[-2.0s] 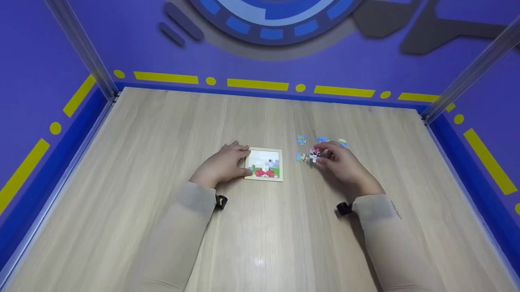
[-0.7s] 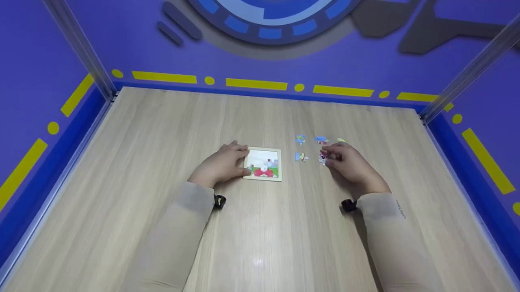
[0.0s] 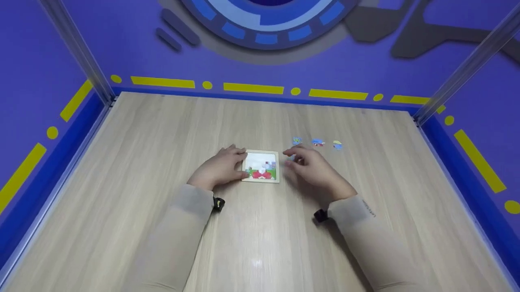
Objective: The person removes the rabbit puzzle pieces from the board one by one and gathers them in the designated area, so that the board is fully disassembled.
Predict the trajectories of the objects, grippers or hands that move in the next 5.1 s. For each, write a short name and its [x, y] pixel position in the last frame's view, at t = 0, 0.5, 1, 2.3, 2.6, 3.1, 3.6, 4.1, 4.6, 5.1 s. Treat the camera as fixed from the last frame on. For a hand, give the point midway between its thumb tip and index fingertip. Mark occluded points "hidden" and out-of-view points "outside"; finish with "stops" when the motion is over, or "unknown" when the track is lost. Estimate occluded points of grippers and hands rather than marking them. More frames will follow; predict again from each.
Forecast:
pale blue and white puzzle piece: [271, 165] [271, 165] [270, 165] [270, 165] [270, 164] [287, 163] [323, 162] [337, 161] stops
right hand: [287, 161] [271, 158] [269, 170] [270, 168] [270, 165] [289, 165] [325, 164] [339, 162] [341, 164] [326, 160]

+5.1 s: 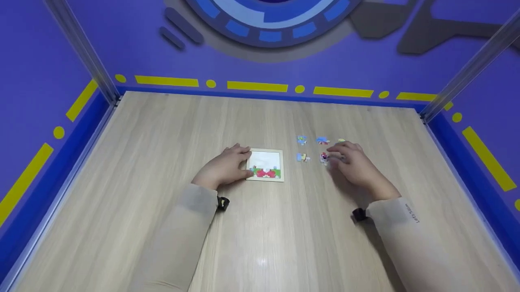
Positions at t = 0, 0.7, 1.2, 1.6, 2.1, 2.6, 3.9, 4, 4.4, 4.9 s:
green corner puzzle piece: [254, 172] [254, 172] [254, 172] [254, 172] [254, 172] [254, 172] [254, 171] [255, 172] [257, 170] [274, 171]
right hand: [331, 158] [283, 150] [266, 159] [263, 165] [262, 170] [261, 172] [258, 173] [258, 173] [261, 171] [279, 174]

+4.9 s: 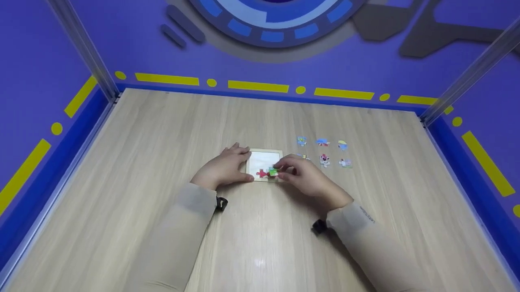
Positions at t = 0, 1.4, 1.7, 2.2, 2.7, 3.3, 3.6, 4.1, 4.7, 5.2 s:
green corner puzzle piece: [273, 172] [302, 175] stops
right hand: [279, 175] [307, 178] [307, 180] [307, 179] [305, 177] [280, 163] [271, 167] [268, 176] stops

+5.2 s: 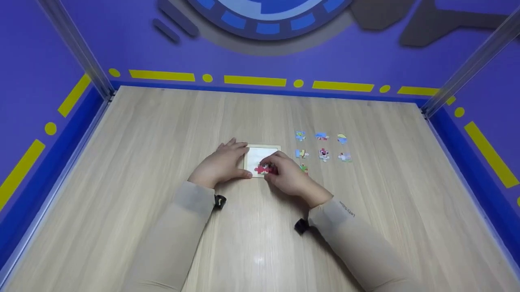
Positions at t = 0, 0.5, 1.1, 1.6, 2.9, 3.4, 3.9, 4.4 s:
red puzzle piece: [262, 170] [264, 169] [278, 170] [310, 170] [326, 172] [325, 172] hidden hidden
right hand: [266, 173] [266, 172] [283, 173] [313, 173] [329, 175] [327, 175] [306, 174] [281, 168]

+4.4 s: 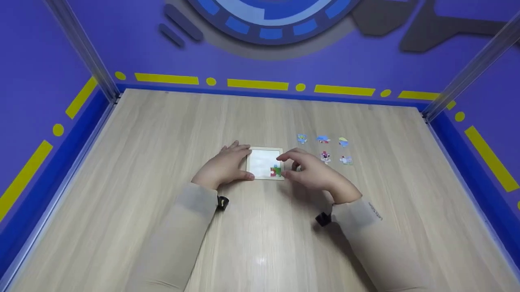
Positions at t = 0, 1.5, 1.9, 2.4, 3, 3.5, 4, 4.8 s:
green and red corner puzzle piece: [275, 171] [276, 170] [277, 170] [276, 168] [277, 167] [305, 170] [331, 171] [349, 172]
right hand: [283, 170] [275, 175] [275, 175] [274, 170] [278, 169] [304, 172] [333, 172] [349, 174]

